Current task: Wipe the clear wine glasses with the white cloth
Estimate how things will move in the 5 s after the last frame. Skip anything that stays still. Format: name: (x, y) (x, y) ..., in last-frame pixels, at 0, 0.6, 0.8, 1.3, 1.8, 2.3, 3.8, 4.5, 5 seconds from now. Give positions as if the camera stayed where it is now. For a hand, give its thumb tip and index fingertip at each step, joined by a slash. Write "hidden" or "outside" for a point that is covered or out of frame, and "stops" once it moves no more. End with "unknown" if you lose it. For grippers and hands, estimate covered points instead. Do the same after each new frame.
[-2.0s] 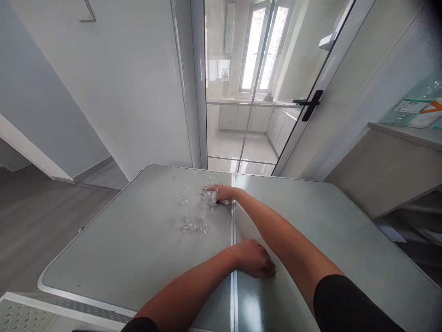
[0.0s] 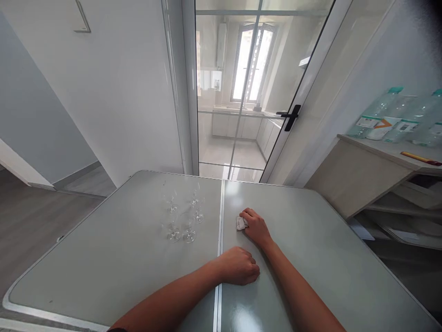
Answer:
white cloth: (241, 223) (214, 217) (201, 217) (249, 230) (256, 238) (259, 225) (259, 231) (260, 218) (256, 227)
clear wine glass: (198, 207) (198, 207) (197, 210) (249, 215) (246, 227) (241, 225) (252, 234) stops
left hand: (255, 274)/(247, 274) (258, 270)/(246, 276) (257, 270)/(247, 276) (238, 227)/(235, 221) (245, 228)/(244, 222) (246, 231)/(241, 221) (246, 239)/(248, 225) stops
right hand: (250, 224)/(240, 219) (212, 223)/(207, 205) (198, 221)/(195, 210) (241, 227)/(240, 222) (249, 227)/(242, 227) (262, 212)/(249, 208) (263, 225)/(251, 211) (260, 221)/(249, 213) (258, 221)/(249, 221)

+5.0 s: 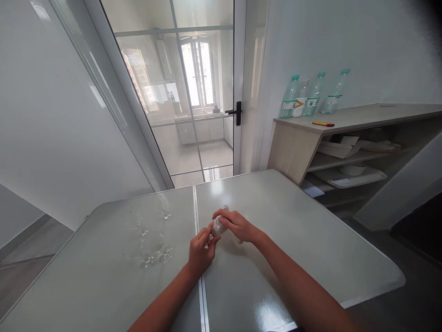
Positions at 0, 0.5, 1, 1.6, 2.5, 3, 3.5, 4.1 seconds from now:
white cloth: (220, 223) (235, 211) (216, 205) (218, 229) (211, 237) (220, 235) (214, 235) (215, 227)
clear wine glass: (217, 228) (217, 224) (207, 224) (216, 230) (205, 222) (205, 227) (202, 224) (202, 222)
left hand: (217, 236)/(216, 222) (213, 234)/(216, 222) (205, 225)/(210, 233) (214, 234)/(213, 244) (211, 230)/(216, 232) (206, 230)/(206, 218) (201, 225)/(200, 215) (203, 227)/(201, 213)
right hand: (221, 216)/(214, 219) (236, 202)/(233, 198) (218, 223)/(209, 210) (229, 209)/(212, 213) (209, 229)/(206, 221) (216, 232)/(214, 236) (227, 222)/(223, 226) (214, 229)/(215, 227)

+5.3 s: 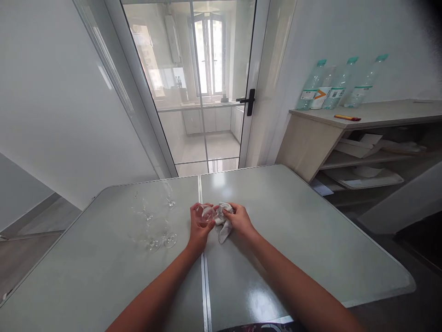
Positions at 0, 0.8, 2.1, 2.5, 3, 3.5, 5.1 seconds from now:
white cloth: (224, 221) (229, 219) (226, 211) (216, 208) (223, 220) (235, 207) (209, 217)
clear wine glass: (208, 215) (212, 219) (221, 225) (213, 218) (210, 215) (229, 198) (239, 193)
left hand: (214, 219)/(202, 206) (219, 227)/(207, 210) (218, 230)/(220, 212) (210, 215)/(210, 204) (213, 219)/(206, 205) (214, 216)/(210, 203) unknown
right hand: (220, 210)/(220, 208) (224, 207)/(224, 207) (225, 204)/(212, 203) (214, 216)/(209, 199) (218, 220)/(215, 213) (231, 205)/(231, 209) (198, 214)/(202, 214)

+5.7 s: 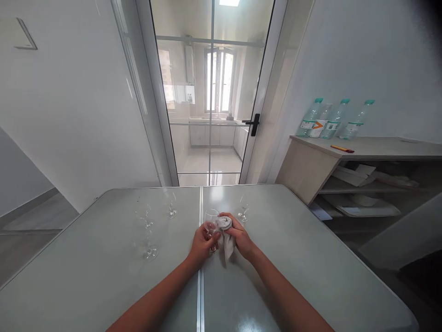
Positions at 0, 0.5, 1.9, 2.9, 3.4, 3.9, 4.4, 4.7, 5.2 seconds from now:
white cloth: (226, 236) (221, 258) (229, 258) (234, 224) (222, 228) (233, 232) (228, 228) (234, 232) (232, 234)
clear wine glass: (211, 226) (206, 224) (199, 218) (222, 236) (220, 234) (225, 236) stops
left hand: (221, 233)/(215, 230) (214, 228)/(209, 228) (209, 223)/(206, 223) (227, 245)/(221, 244) (227, 245)/(222, 242) (228, 248)/(224, 245) (227, 246)/(218, 252) (229, 247)/(226, 246) (228, 245)/(223, 249)
right hand: (225, 230)/(220, 216) (223, 231)/(222, 235) (227, 246)/(230, 244) (242, 217)/(243, 221) (231, 229)/(229, 229) (234, 237)/(228, 227) (226, 243)/(219, 226) (243, 222)/(230, 224) (231, 230)/(222, 225)

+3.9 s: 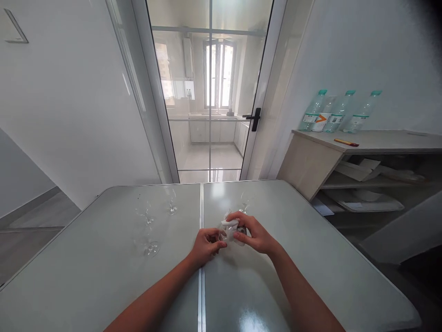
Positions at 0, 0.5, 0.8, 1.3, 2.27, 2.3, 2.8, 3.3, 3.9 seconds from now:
white cloth: (233, 229) (228, 225) (234, 229) (232, 231) (228, 223) (228, 223) (235, 216) (220, 221) (223, 233)
left hand: (228, 245)/(224, 242) (227, 242)/(218, 248) (229, 243)/(226, 242) (228, 241)/(223, 245) (228, 241)/(220, 250) (228, 242)/(221, 249) (218, 230)/(221, 228) (220, 237)/(224, 239) (227, 245)/(224, 251)
right hand: (234, 234)/(228, 224) (226, 239)/(218, 223) (243, 218)/(230, 221) (231, 227)/(221, 221) (226, 235)/(222, 219) (227, 235)/(222, 220) (241, 209)/(233, 206) (236, 211)/(223, 213) (227, 237)/(223, 238)

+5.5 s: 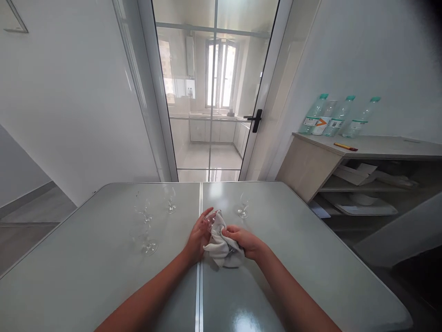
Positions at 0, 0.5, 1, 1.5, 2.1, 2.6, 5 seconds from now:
white cloth: hidden (219, 243) (240, 209) (241, 213) (231, 233) (231, 245) (234, 245)
clear wine glass: (213, 224) (211, 224) (213, 218) (218, 224) (212, 225) (214, 232) (255, 205)
clear wine glass: (146, 240) (146, 240) (146, 240) (146, 240) (146, 240) (146, 240) (201, 239)
left hand: (206, 221)/(212, 210) (204, 218)/(210, 212) (206, 221)/(204, 210) (220, 237)/(213, 216) (213, 227)/(209, 212) (210, 225)/(209, 213) unknown

